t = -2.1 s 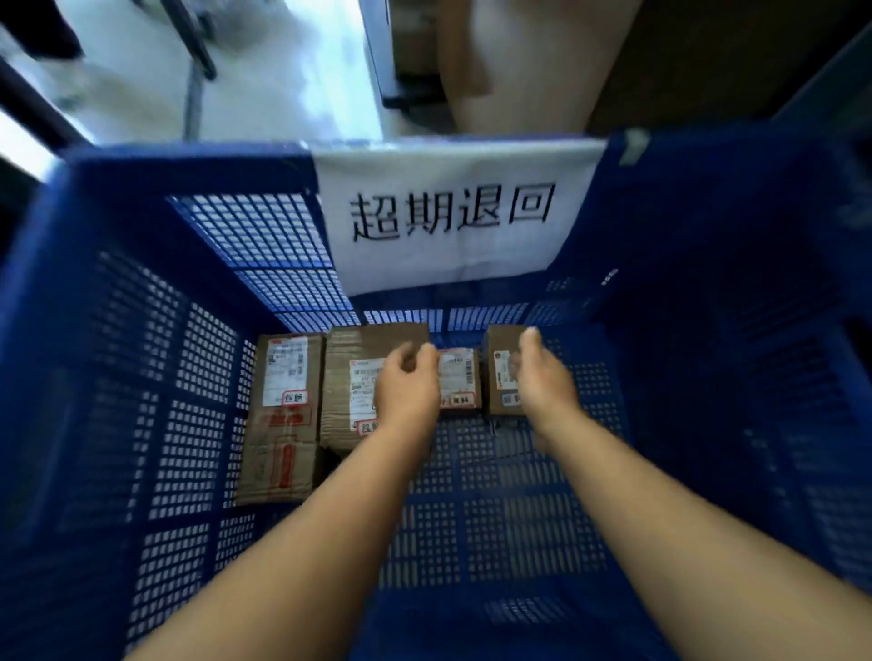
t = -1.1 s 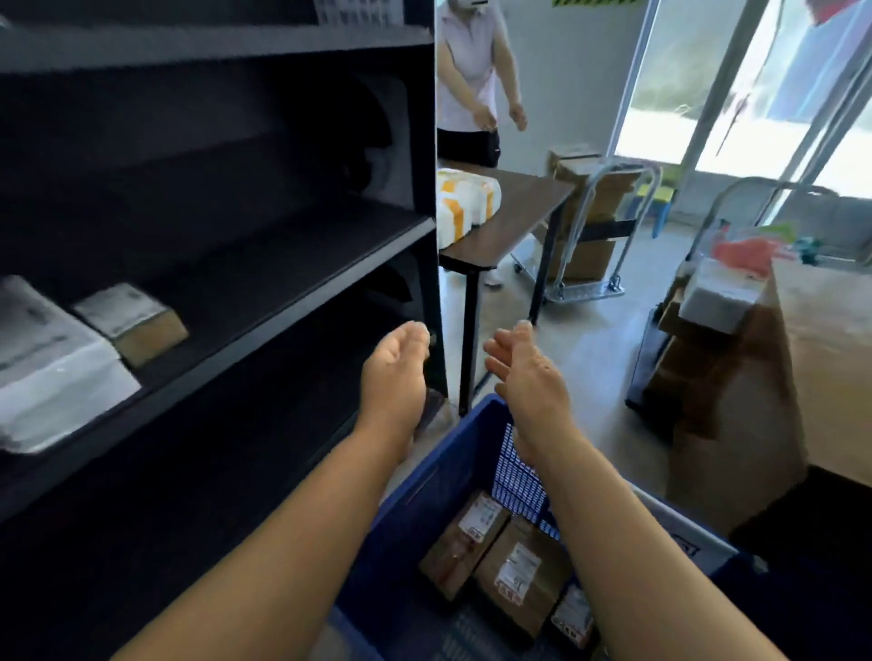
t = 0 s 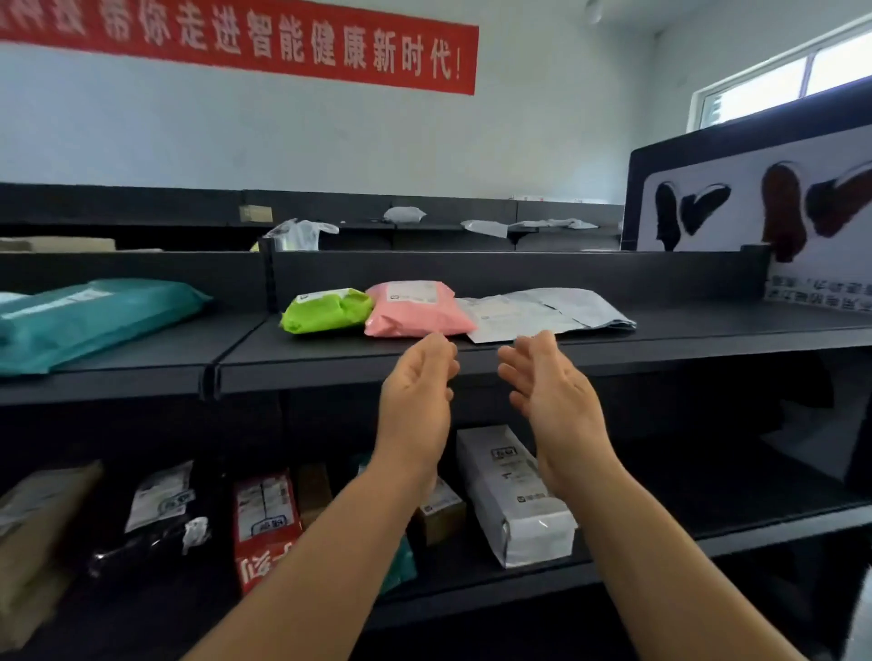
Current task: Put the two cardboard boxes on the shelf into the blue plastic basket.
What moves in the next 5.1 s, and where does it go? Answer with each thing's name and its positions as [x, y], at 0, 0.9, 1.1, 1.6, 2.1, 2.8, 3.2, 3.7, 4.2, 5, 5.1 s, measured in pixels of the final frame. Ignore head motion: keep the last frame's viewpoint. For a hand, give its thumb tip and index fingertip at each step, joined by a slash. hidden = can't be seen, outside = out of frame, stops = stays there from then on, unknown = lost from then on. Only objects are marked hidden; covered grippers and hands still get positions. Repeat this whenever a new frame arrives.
small green mailer bag: [327, 309] [350, 301] [334, 308] [338, 310] [337, 318] [337, 318] [337, 318] hidden hidden hidden hidden
pink mailer bag: [416, 309] [400, 293] [409, 298] [412, 293] [431, 297] [405, 309] [405, 309] hidden hidden hidden hidden
left hand: [446, 338]/[467, 344] [362, 306]/[353, 274] [363, 326]/[357, 311] [371, 328]/[369, 331] [441, 318]/[465, 292] [366, 298]/[357, 268] [140, 339]/[130, 306] outside outside outside outside
right hand: [534, 333]/[505, 342] [381, 296]/[375, 266] [378, 306]/[370, 290] [390, 314]/[385, 297] [471, 313]/[468, 321] [410, 287]/[413, 262] [177, 331]/[192, 305] outside outside outside outside

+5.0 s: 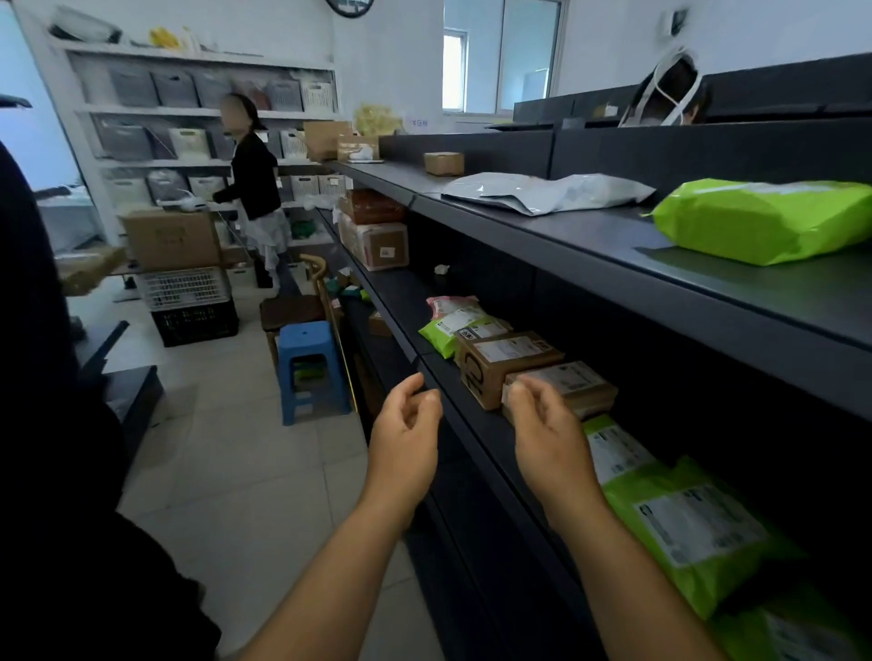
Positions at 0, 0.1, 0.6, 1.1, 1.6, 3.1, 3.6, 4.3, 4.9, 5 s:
small narrow cardboard box: [484, 331] [484, 331] [484, 331] [484, 331] [484, 331] [482, 334] [479, 299] [518, 305] [630, 420] [668, 459]
cardboard box printed with 10: [507, 363] [507, 363] [507, 363] [507, 363] [507, 363] [499, 353] [499, 335] [536, 346] [648, 509] [699, 585]
left hand: [434, 387]/[425, 366] [425, 371]/[418, 352] [395, 319]/[395, 309] [431, 314]/[430, 307] [461, 334]/[465, 329] [476, 334]/[477, 333] [471, 295]/[473, 294] [514, 293]/[520, 296] [621, 399]/[631, 407] [661, 439]/[663, 447]
right hand: [516, 382]/[508, 372] [501, 364]/[498, 357] [430, 320]/[436, 318] [453, 307]/[458, 307] [471, 315]/[474, 315] [493, 345]/[526, 345] [496, 333]/[515, 330] [536, 343]/[564, 335] [654, 534]/[687, 535] [714, 635]/[748, 633]

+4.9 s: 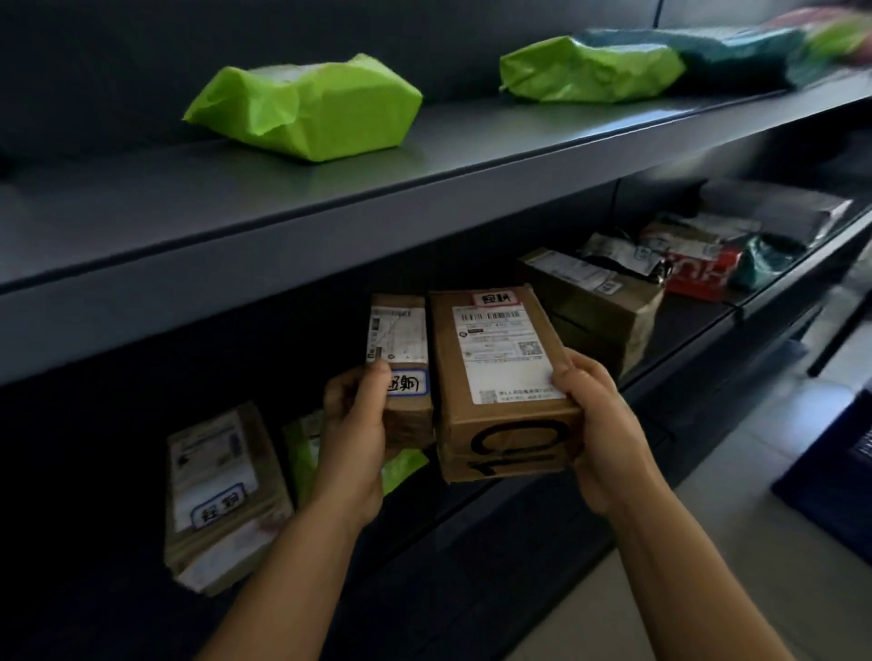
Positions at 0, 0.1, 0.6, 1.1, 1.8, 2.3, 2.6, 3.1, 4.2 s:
small narrow cardboard box: [399, 365] [466, 344] [744, 288] outside outside outside outside outside outside
cardboard box printed with 10: [500, 379] [561, 362] [834, 324] outside outside outside outside outside outside
left hand: [380, 361]/[378, 361] [445, 341]/[442, 346] [707, 284]/[690, 291] outside outside outside outside outside outside
right hand: [551, 369]/[545, 350] [613, 355]/[605, 339] outside outside outside outside outside outside outside

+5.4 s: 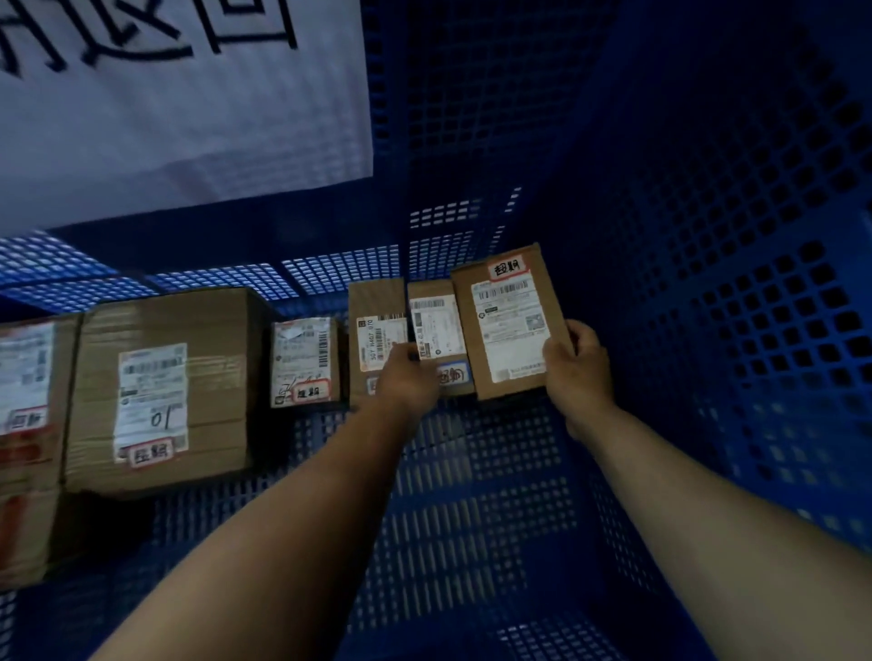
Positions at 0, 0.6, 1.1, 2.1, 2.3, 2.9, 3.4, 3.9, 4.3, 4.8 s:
cardboard box printed with 10: [510, 322] [498, 323] [485, 336] stops
left hand: [426, 358]/[419, 349] [435, 358]/[403, 331] unknown

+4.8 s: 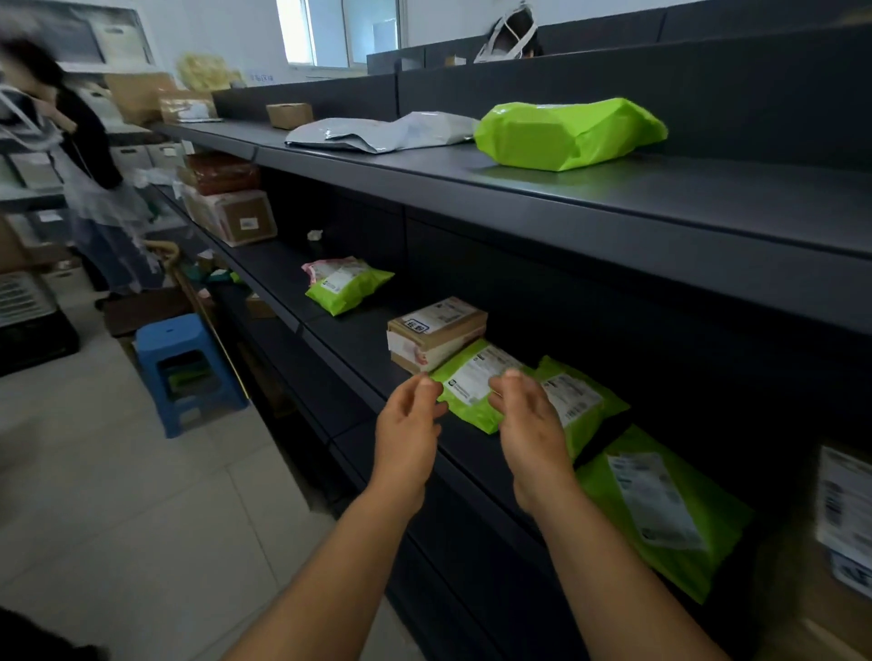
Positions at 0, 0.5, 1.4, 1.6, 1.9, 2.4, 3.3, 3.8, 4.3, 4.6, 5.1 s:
taped cardboard box with blue-edged sticker: [436, 333] [436, 333] [430, 321] [429, 311] [448, 318] [578, 384] outside hidden hidden hidden hidden
left hand: [431, 377]/[436, 369] [381, 308]/[383, 304] [395, 304]/[408, 316] [391, 296]/[405, 303] [406, 306]/[419, 315] [525, 370]/[544, 373] outside unknown
right hand: [510, 370]/[497, 368] [438, 316]/[459, 316] [432, 323]/[458, 320] [437, 310]/[463, 309] [468, 316]/[486, 307] [635, 386]/[655, 370] unknown

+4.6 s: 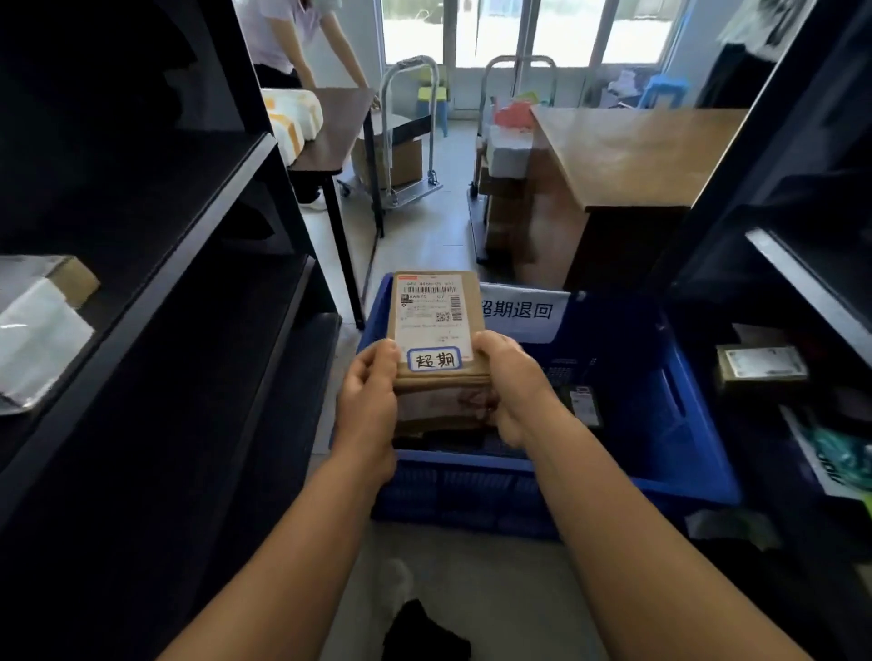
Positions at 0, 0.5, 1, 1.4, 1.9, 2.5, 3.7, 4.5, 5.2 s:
taped cardboard box with blue-edged sticker: [437, 346] [468, 303] [462, 394] [454, 448] [446, 466] [445, 470] [445, 470] hidden hidden
left hand: [393, 341]/[397, 339] [437, 292]/[437, 282] [445, 373]/[444, 366] [444, 414]/[442, 422] [438, 435]/[441, 448] [430, 404]/[431, 414] [189, 332]/[180, 331] unknown
right hand: [470, 338]/[465, 333] [481, 283]/[490, 290] [473, 382]/[481, 377] [464, 434]/[463, 433] [457, 455]/[456, 454] [460, 408]/[464, 414] [273, 264]/[262, 279] unknown

